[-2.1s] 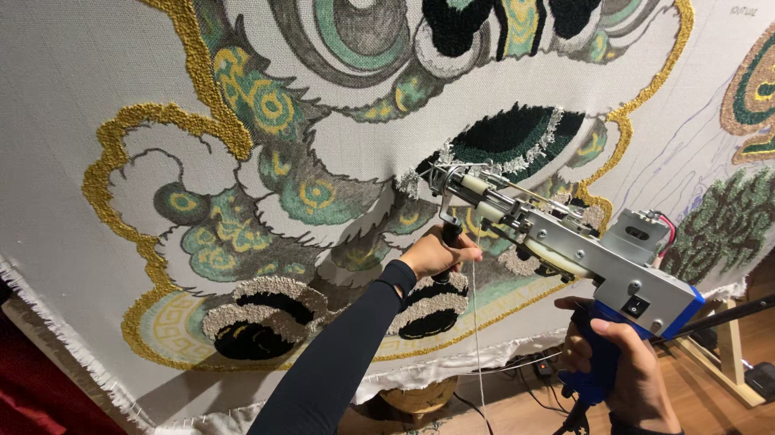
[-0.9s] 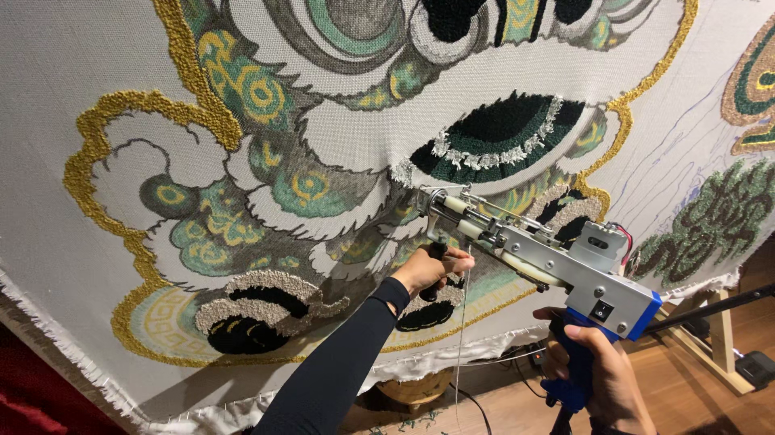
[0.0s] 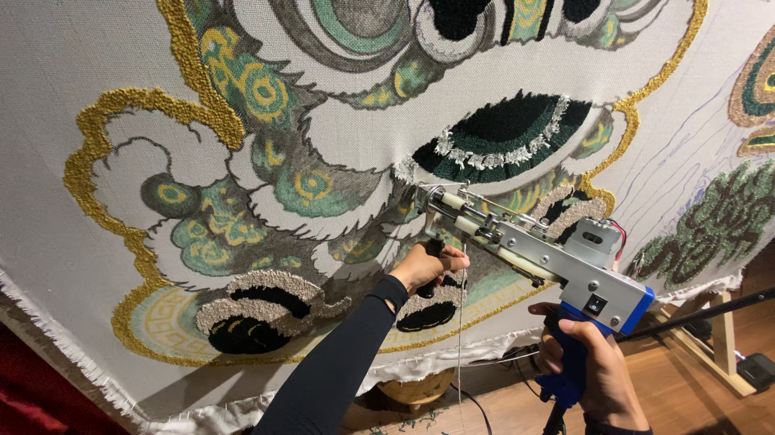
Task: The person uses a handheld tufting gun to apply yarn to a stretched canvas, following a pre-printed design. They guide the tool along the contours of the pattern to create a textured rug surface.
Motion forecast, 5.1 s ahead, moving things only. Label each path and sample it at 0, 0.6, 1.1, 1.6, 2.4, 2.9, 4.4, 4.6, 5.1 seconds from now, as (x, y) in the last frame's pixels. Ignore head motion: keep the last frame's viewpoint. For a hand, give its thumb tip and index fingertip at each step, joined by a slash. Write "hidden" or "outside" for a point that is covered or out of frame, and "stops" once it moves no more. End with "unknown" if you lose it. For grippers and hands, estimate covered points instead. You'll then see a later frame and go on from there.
blue and silver tufting gun: (549, 262) (520, 246) (516, 246) (504, 233) (506, 230) (512, 231) (576, 244) (589, 250) (568, 263)
white yarn strand: (460, 329) (443, 315) (442, 313) (446, 302) (458, 288) (493, 270) (477, 307) (488, 310) (472, 325)
left hand: (466, 262)/(465, 262) (448, 247)/(444, 248) (442, 247)/(437, 248) (413, 221)/(402, 225) (414, 218)/(401, 224) (417, 215)/(405, 221) (485, 234)/(485, 230) (491, 235)/(491, 235) (479, 248)/(483, 251)
right hand: (565, 323)/(535, 312) (523, 307)/(506, 295) (519, 306)/(504, 293) (505, 288)/(497, 288) (508, 290)/(496, 284) (513, 289)/(503, 288) (590, 314)/(557, 291) (601, 320)/(566, 294) (586, 328)/(551, 304)

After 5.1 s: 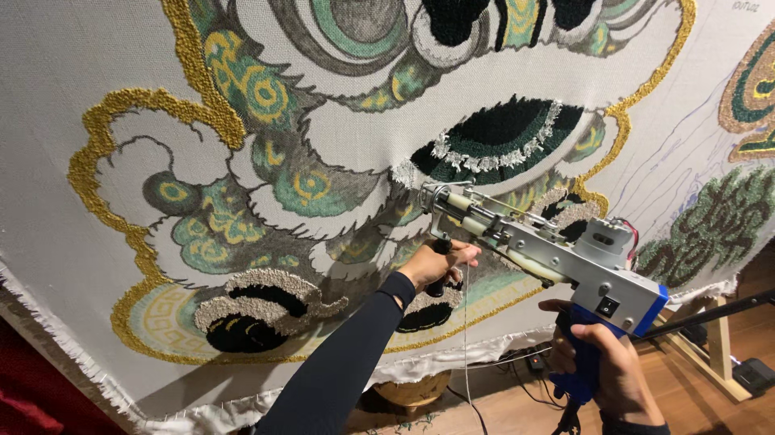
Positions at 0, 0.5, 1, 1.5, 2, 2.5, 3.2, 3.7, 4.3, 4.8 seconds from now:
blue and silver tufting gun: (561, 265) (546, 264) (526, 247) (501, 238) (505, 234) (508, 232) (510, 231) (514, 231) (569, 255) (593, 217)
white yarn strand: (466, 326) (452, 328) (451, 319) (450, 311) (470, 270) (460, 260) (465, 261) (483, 276) (485, 312) (505, 303)
left hand: (474, 250)/(478, 253) (464, 258)/(464, 263) (454, 242)/(455, 240) (428, 225)/(432, 225) (430, 217)/(433, 218) (431, 212)/(434, 215) (432, 210)/(434, 212) (435, 210)/(436, 211) (481, 236)/(488, 241) (471, 235)/(478, 227)
right hand: (577, 328)/(544, 306) (563, 326)/(533, 306) (536, 308)/(513, 293) (504, 292)/(494, 293) (505, 291)/(492, 286) (508, 288)/(493, 282) (509, 291)/(496, 285) (511, 288)/(497, 284) (582, 328)/(555, 301) (684, 283)/(593, 262)

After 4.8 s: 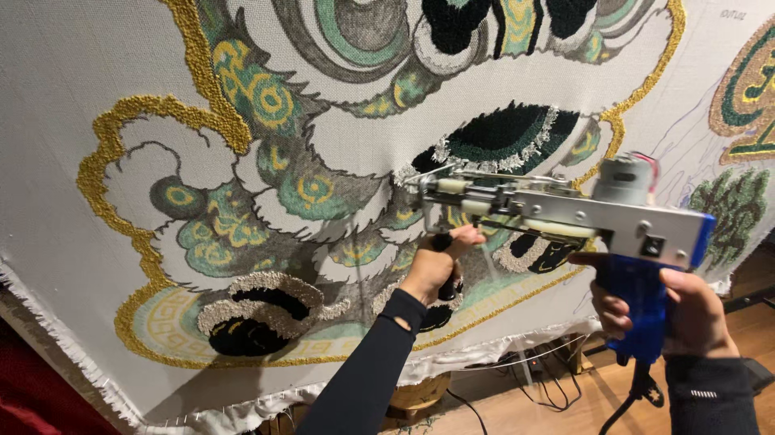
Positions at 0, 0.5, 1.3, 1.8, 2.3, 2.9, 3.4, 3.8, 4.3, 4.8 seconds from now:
blue and silver tufting gun: (584, 217) (537, 238) (493, 189) (435, 234) (413, 251) (457, 237) (481, 254) (530, 264) (553, 269) (547, 269)
white yarn strand: (503, 302) (448, 347) (516, 347) (597, 367) (566, 258) (385, 414) (380, 395) (415, 353) (422, 339) (448, 331)
left hand: (469, 236)/(475, 229) (444, 258)/(447, 255) (399, 235)/(408, 245) (360, 280)/(370, 287) (344, 298)/(352, 301) (362, 282)/(371, 285) (398, 270)/(395, 273) (434, 264)/(433, 273) (453, 268)/(446, 272) (454, 264)/(434, 267)
right hand: (668, 276)/(585, 260) (604, 285)/(579, 305) (566, 410)/(583, 434) (710, 175)/(698, 188) (597, 110)/(586, 121) (525, 273)/(494, 270) (538, 292)/(521, 296) (575, 307)/(554, 317) (600, 318)/(561, 322) (563, 312)/(556, 321)

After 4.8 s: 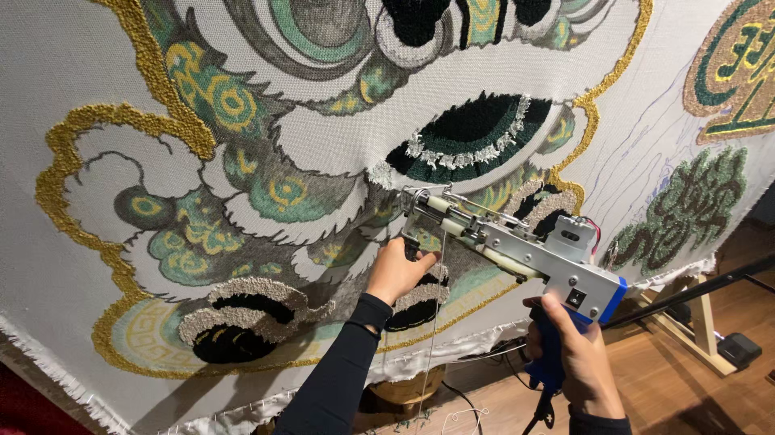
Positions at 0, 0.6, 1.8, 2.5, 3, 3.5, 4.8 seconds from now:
blue and silver tufting gun: (530, 257) (520, 250) (468, 239) (469, 235) (471, 232) (475, 231) (550, 247)
white yarn strand: (434, 326) (414, 329) (405, 315) (403, 311) (417, 309) (410, 306) (427, 330)
left hand: (436, 257)/(417, 261) (426, 255)/(409, 260) (373, 222)/(360, 222) (373, 214)/(361, 211) (374, 210)/(361, 213) (374, 209)/(361, 210) (454, 246)/(455, 249)
right hand: (547, 301)/(541, 309) (535, 294)/(528, 305) (459, 279)/(460, 288) (458, 272)/(460, 283) (462, 269)/(462, 281) (465, 267)/(464, 277) (567, 297)/(560, 320)

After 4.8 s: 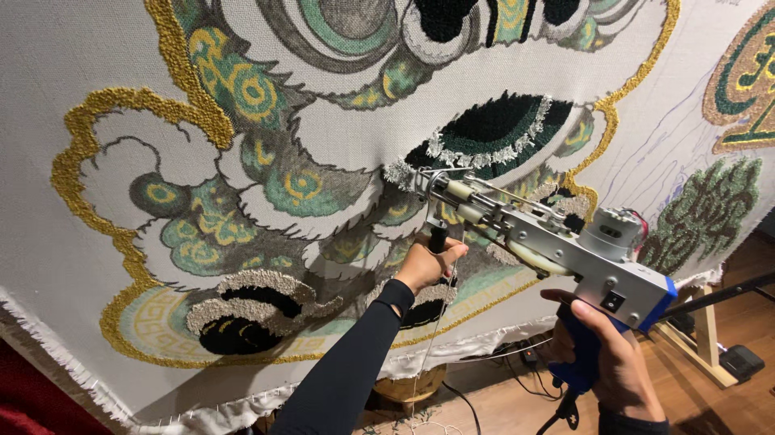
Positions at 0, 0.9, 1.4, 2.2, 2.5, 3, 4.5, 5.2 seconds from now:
blue and silver tufting gun: (563, 253) (545, 258) (535, 252) (491, 233) (494, 230) (498, 225) (544, 239) (553, 258)
white yarn strand: (434, 331) (427, 335) (429, 330) (416, 310) (419, 306) (421, 306) (432, 320) (443, 332)
left hand: (464, 247)/(464, 251) (452, 266)/(449, 273) (446, 263)/(444, 267) (412, 228)/(404, 241) (413, 222)/(403, 238) (413, 217)/(403, 234) (452, 232)/(458, 230) (459, 252)/(462, 252)
right hand: (580, 304)/(571, 327) (565, 306)/(560, 336) (552, 299)/(546, 314) (486, 275)/(484, 285) (487, 270)/(483, 284) (491, 266)/(485, 279) (559, 285)/(545, 303) (574, 308)/(556, 321)

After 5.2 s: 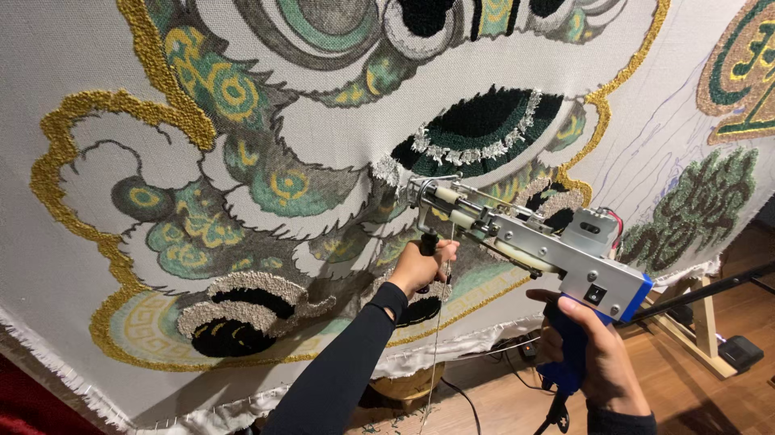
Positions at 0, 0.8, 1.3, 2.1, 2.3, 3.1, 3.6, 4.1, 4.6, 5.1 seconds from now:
blue and silver tufting gun: (545, 251) (525, 248) (489, 233) (490, 228) (491, 227) (495, 222) (534, 245) (565, 259) (555, 268) (541, 268)
white yarn strand: (437, 329) (431, 322) (418, 312) (424, 306) (419, 303) (418, 298) (440, 308) (463, 318) (457, 324) (443, 328)
left hand: (452, 249)/(456, 248) (443, 251)/(444, 250) (415, 230)/(412, 235) (409, 216)/(405, 229) (408, 214)/(403, 227) (411, 207)/(409, 219) (452, 232)/(456, 233) (457, 227)/(460, 229) (401, 209)/(410, 211) (457, 261)/(452, 238)
right hand: (566, 302)/(549, 315) (542, 294)/(535, 309) (487, 276)/(480, 283) (483, 268)/(473, 279) (484, 266)/(477, 280) (489, 260)/(480, 275) (550, 295)/(527, 296) (587, 322)/(544, 307) (574, 327)/(534, 314) (561, 324)/(523, 316)

